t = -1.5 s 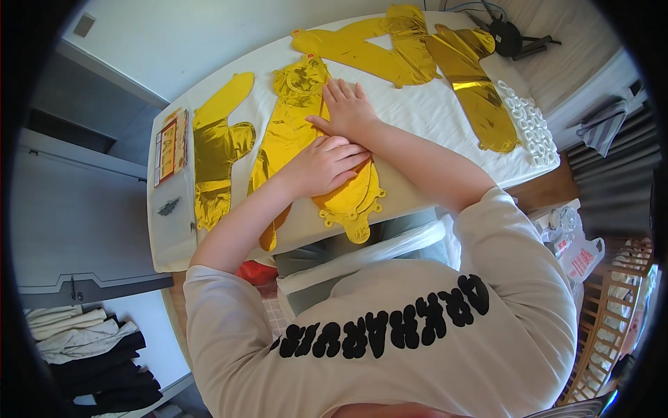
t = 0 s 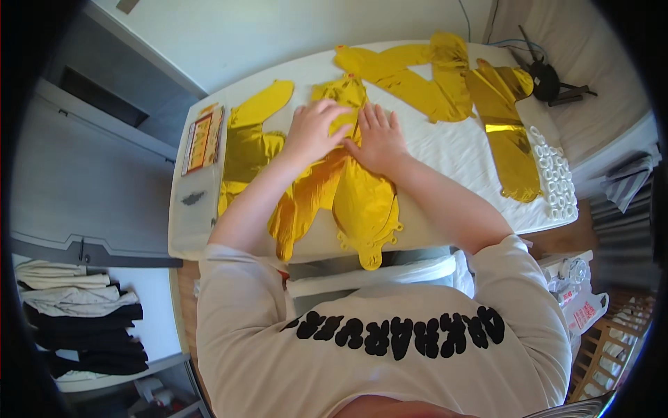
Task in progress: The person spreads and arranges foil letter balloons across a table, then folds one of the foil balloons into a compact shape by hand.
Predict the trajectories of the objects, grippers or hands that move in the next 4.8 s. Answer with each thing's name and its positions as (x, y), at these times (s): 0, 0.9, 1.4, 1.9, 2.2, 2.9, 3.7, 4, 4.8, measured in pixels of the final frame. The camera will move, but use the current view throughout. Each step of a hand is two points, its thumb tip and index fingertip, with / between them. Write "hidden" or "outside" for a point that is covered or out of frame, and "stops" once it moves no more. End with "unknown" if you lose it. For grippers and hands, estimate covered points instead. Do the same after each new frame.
gold foil letter balloon: (342, 165) (338, 171) (339, 169) (338, 169) (337, 166) (338, 171) (350, 173) (361, 166) (362, 168)
left hand: (346, 128)/(349, 111) (361, 209)/(362, 198) (362, 226)/(361, 190) (363, 236)/(361, 186) (364, 238)/(364, 181) (303, 209)/(279, 185) (309, 191)/(291, 146) (380, 188)/(368, 141) (334, 158)/(330, 137)

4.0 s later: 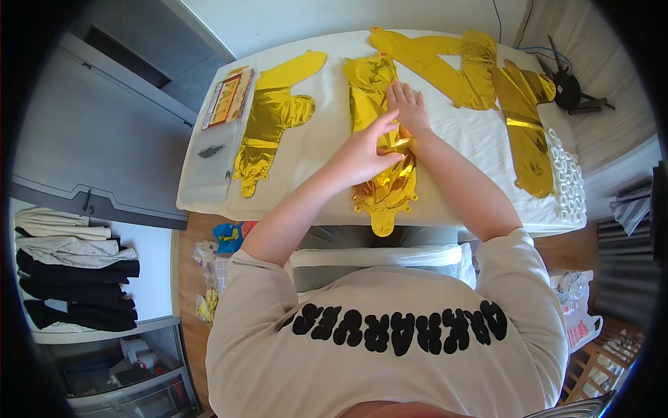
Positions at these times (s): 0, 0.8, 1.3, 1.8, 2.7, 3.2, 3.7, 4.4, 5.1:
left hand: (401, 157)/(395, 111) (358, 126)/(358, 106) (364, 129)/(362, 106) (364, 131)/(363, 106) (357, 112)/(356, 94) (355, 110)/(354, 84) (356, 134)/(362, 82) (370, 143)/(375, 113) (379, 158)/(377, 111)
right hand: (389, 115)/(391, 85) (373, 104)/(394, 81) (390, 90)/(395, 73) (375, 167)/(363, 160) (371, 177)/(361, 171) (366, 182)/(359, 172) (365, 191)/(354, 178) (368, 183)/(363, 167) (378, 193)/(376, 186)

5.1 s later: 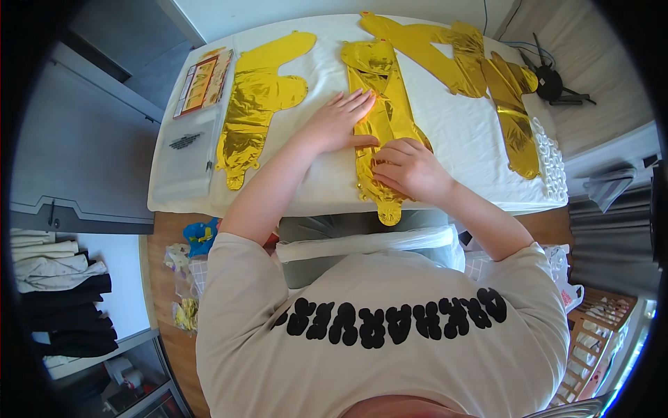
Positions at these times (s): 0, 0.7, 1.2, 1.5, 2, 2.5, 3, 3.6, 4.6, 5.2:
right hand: (381, 178)/(380, 170) (402, 162)/(399, 146) (410, 162)/(407, 146) (409, 163)/(407, 147) (421, 151)/(426, 133) (408, 83)/(400, 71) (400, 88)/(394, 70) (403, 94)/(396, 60) (427, 150)/(417, 129) (425, 147)/(416, 125)

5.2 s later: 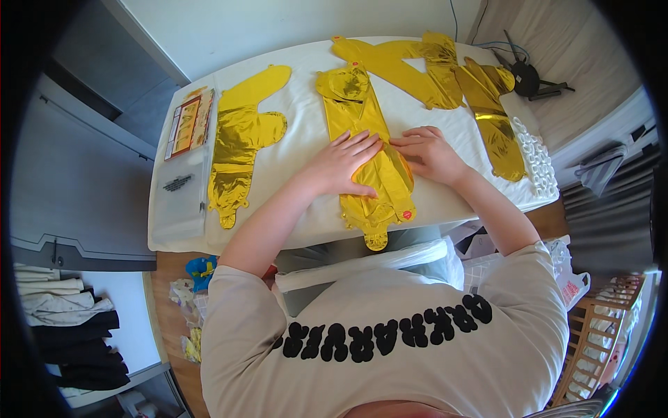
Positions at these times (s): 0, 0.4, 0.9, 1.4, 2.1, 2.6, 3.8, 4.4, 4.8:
gold foil letter balloon: (366, 150) (366, 152) (362, 150) (363, 154) (364, 155) (364, 155) (369, 170) (372, 172) (378, 183)
right hand: (406, 167)/(394, 147) (411, 182)/(401, 160) (386, 179)/(375, 172) (383, 190)/(376, 175) (386, 191)/(386, 171) (384, 197)/(388, 147) (415, 204)/(401, 191) (406, 221)/(388, 207) (409, 224)/(396, 213)

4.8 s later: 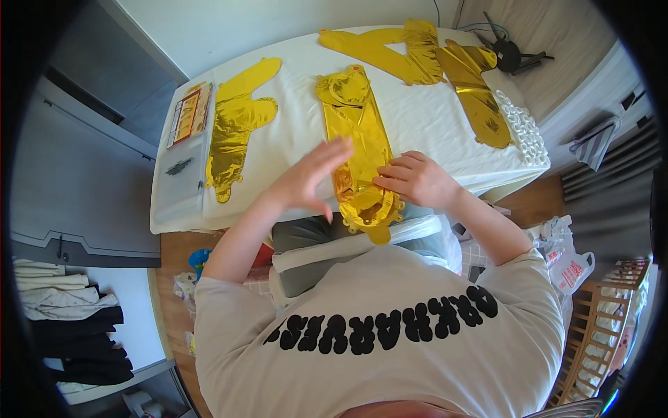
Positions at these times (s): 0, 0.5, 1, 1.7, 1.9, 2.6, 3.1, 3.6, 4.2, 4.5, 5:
gold foil letter balloon: (361, 152) (361, 154) (358, 134) (362, 152) (361, 152) (362, 143) (364, 139) (366, 148) (365, 149) (366, 144) (364, 127)
left hand: (338, 202)/(348, 145) (347, 196)/(369, 177) (342, 161)/(350, 154) (357, 196)/(374, 171) (354, 195)/(374, 173) (352, 180)/(368, 164) (349, 183)/(362, 157) (341, 193)/(375, 173) (356, 193)/(374, 173) (354, 191)/(366, 175) (345, 138)/(351, 142)
right hand: (395, 190)/(380, 179) (398, 193)/(381, 180) (394, 156)/(387, 149) (400, 186)/(386, 175) (400, 190)/(383, 177) (399, 171)/(383, 158) (403, 172)/(387, 164) (401, 189)/(382, 179) (398, 189)/(380, 180) (398, 177)/(382, 162) (387, 146)/(375, 137)

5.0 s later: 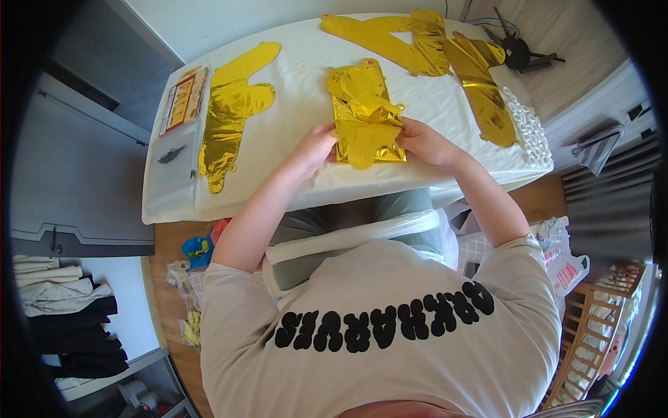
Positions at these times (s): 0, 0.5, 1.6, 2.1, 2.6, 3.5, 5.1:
gold foil letter balloon: (366, 117) (366, 115) (361, 120) (361, 119) (361, 119) (361, 120) (371, 143)
left hand: (347, 128)/(352, 132) (341, 162)/(321, 120) (352, 198)/(349, 173) (389, 201)/(375, 161) (387, 201)/(376, 162) (378, 195)/(380, 165) (344, 182)/(371, 157)
right hand: (390, 139)/(377, 129) (386, 138)/(379, 134) (385, 139)/(382, 134) (390, 140)/(385, 127) (408, 160)/(417, 127) (406, 179)/(408, 166) (407, 178)/(390, 144)

